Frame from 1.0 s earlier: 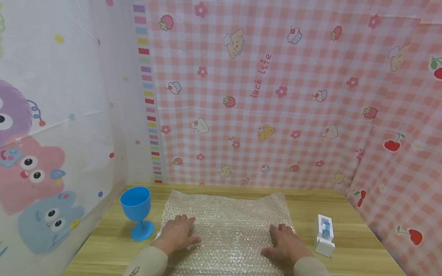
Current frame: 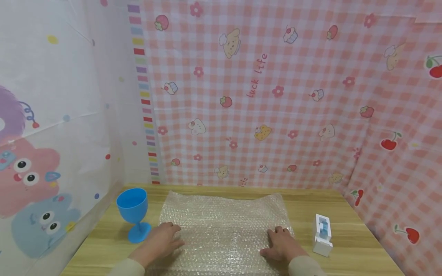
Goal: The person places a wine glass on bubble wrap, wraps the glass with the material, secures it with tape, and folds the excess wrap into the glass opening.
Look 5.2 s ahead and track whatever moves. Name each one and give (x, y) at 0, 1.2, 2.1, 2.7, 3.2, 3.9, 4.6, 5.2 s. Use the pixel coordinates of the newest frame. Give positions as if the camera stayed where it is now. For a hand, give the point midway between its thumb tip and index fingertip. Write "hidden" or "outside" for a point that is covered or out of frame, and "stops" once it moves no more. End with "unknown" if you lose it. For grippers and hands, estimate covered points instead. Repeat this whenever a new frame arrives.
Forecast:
blue plastic wine glass: (133, 211) (133, 210) (135, 209) (137, 206) (133, 201) (145, 201) (167, 214) (171, 227)
left hand: (183, 232) (138, 219) (140, 208) (139, 205) (136, 199) (150, 197) (168, 214) (172, 230)

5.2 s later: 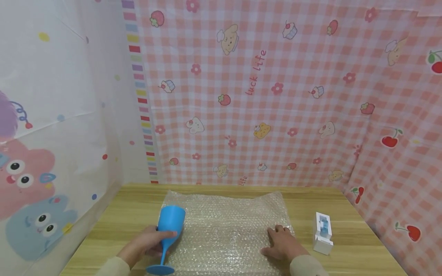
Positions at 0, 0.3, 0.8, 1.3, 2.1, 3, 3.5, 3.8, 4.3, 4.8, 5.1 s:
blue plastic wine glass: (170, 228) (171, 231) (171, 231) (176, 232) (175, 232) (178, 232) (180, 232) (181, 232) (181, 232) (181, 232) (184, 233)
clear bubble wrap sheet: (221, 235) (221, 235) (221, 235) (221, 235) (222, 235) (224, 234) (226, 234) (228, 230) (230, 232) stops
left hand: (171, 231) (172, 234) (171, 233) (163, 221) (166, 222) (173, 221) (177, 223) (178, 222) (179, 221) (171, 221) (175, 221)
right hand: (261, 236) (261, 236) (261, 236) (261, 236) (262, 236) (265, 241) (251, 242) (215, 233) (187, 227) (188, 229) (191, 229)

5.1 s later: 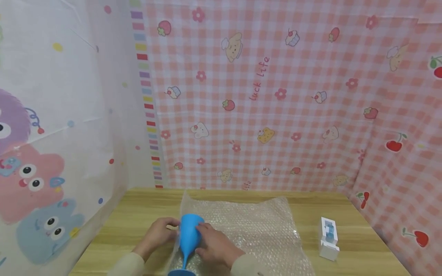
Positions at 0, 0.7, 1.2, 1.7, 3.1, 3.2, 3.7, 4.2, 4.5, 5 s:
blue plastic wine glass: (189, 237) (195, 237) (196, 237) (198, 237) (203, 237) (203, 238) (202, 238) (205, 238) stops
clear bubble wrap sheet: (237, 237) (240, 237) (241, 237) (242, 237) (246, 239) stops
left hand: (180, 225) (189, 223) (191, 221) (194, 221) (202, 222) (202, 222) (201, 222) (203, 223) stops
right hand: (196, 233) (198, 233) (201, 234) (204, 233) (210, 231) (210, 232) (206, 228) (211, 230) (212, 231) (212, 224)

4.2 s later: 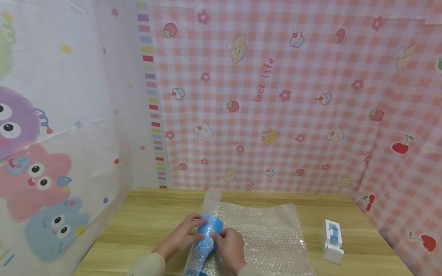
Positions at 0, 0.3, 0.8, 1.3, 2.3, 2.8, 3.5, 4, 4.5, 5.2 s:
blue plastic wine glass: (208, 238) (208, 239) (209, 238) (209, 238) (210, 237) (212, 237) (214, 237) (218, 237) stops
left hand: (206, 224) (208, 224) (209, 224) (208, 225) (202, 221) (206, 221) (210, 222) (215, 223) stops
right hand: (214, 231) (215, 232) (215, 225) (211, 226) (211, 225) (217, 225) (222, 226) (227, 227) stops

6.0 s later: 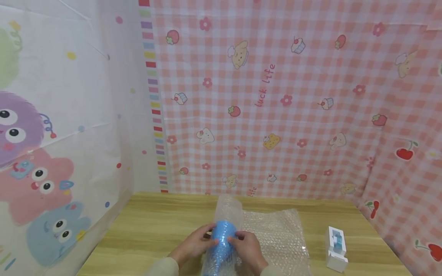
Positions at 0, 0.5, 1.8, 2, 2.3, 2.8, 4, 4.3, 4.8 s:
blue plastic wine glass: (222, 243) (223, 243) (227, 243) (228, 242) (227, 242) (231, 243) (233, 244) stops
left hand: (217, 228) (219, 228) (226, 231) (225, 230) (223, 228) (227, 232) (231, 233) stops
right hand: (231, 231) (233, 232) (234, 232) (234, 232) (233, 231) (235, 234) (240, 237) stops

